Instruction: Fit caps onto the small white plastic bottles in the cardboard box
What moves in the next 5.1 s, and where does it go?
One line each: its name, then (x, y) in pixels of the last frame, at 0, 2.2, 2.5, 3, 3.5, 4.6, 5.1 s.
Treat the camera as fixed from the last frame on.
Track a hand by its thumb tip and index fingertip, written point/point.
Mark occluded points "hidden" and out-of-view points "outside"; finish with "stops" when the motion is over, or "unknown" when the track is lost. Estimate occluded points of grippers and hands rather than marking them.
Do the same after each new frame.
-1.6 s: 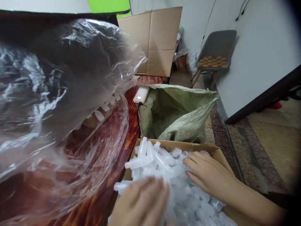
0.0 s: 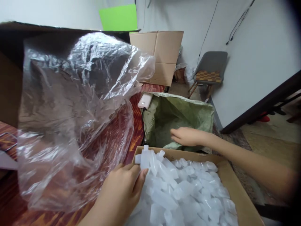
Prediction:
small white plastic bottle: hidden (152, 177) (149, 172) (150, 183) (158, 188) (166, 167) (172, 181)
translucent plastic cap: hidden (171, 176) (167, 169) (169, 183) (178, 192) (180, 168) (184, 183)
left hand: (143, 170)/(137, 185) (150, 167)/(150, 178) (148, 163)/(148, 175) (149, 164)/(145, 184) unknown
right hand: (172, 138)/(174, 137) (171, 189)/(167, 180) (172, 185)/(166, 168) (176, 190)/(180, 184) (171, 188)/(171, 182) (187, 176)/(176, 167) (189, 197)/(179, 183)

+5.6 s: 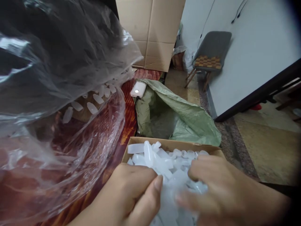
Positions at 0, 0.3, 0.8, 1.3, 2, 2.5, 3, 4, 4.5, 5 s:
small white plastic bottle: (164, 191) (170, 199) hidden hidden hidden hidden hidden hidden hidden hidden
small white plastic bottle: hidden hidden hidden hidden (159, 157) (164, 169) (165, 186) (164, 197) (164, 162) hidden
translucent plastic cap: (179, 187) (187, 203) hidden hidden hidden hidden hidden hidden hidden hidden
translucent plastic cap: hidden hidden hidden hidden (185, 161) (182, 164) (185, 186) (183, 172) (182, 166) hidden
left hand: (160, 177)/(147, 207) (167, 183)/(165, 197) (152, 155)/(155, 146) (153, 156)/(164, 143) (149, 159)/(162, 150) (152, 166)/(168, 158) (154, 167)/(166, 163) (147, 179)/(161, 172) (140, 163)/(144, 148) (135, 196)/(136, 199)
right hand: outside/(172, 177) (185, 217)/(179, 197) (185, 156)/(177, 155) (177, 158)/(171, 157) (183, 158)/(181, 160) (182, 156)/(180, 161) (178, 202)/(174, 174) unknown

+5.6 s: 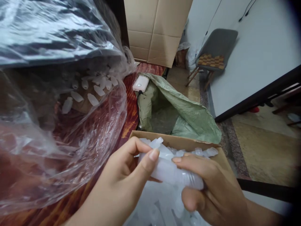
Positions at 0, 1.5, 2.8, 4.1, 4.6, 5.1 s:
small white plastic bottle: (166, 169) (167, 125) hidden hidden hidden hidden
small white plastic bottle: hidden hidden (162, 176) (162, 180) (160, 178) (169, 144)
translucent plastic cap: (194, 181) (188, 132) hidden hidden hidden hidden
translucent plastic cap: hidden hidden (194, 193) (181, 186) (181, 179) (193, 154)
translucent plastic cap: hidden hidden (218, 199) hidden hidden (206, 162)
left hand: (161, 151)/(154, 164) (145, 159)/(141, 141) (151, 161)/(141, 172) (155, 159)/(143, 184) (150, 153)/(137, 178) unknown
right hand: (188, 206)/(178, 166) (180, 150)/(179, 134) (186, 194)/(187, 178) (181, 198)/(174, 190) (174, 199)/(166, 159) (183, 157)/(183, 144)

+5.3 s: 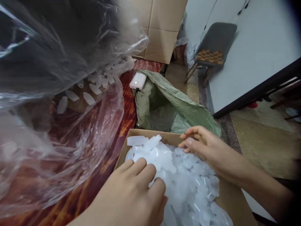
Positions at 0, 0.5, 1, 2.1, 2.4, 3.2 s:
small white plastic bottle: hidden hidden (157, 176) (169, 120) hidden hidden
translucent plastic cap: (190, 144) (186, 175) (177, 173) (187, 128) hidden hidden
left hand: (156, 192)/(152, 197) (147, 188)/(155, 187) (158, 157)/(156, 174) (143, 158)/(144, 135) (155, 145)/(158, 143) (162, 157)/(167, 151)
right hand: (185, 135)/(185, 134) (188, 180)/(181, 170) (192, 190)/(177, 188) (183, 143)/(186, 125) (191, 162)/(182, 153) (194, 152)/(185, 146)

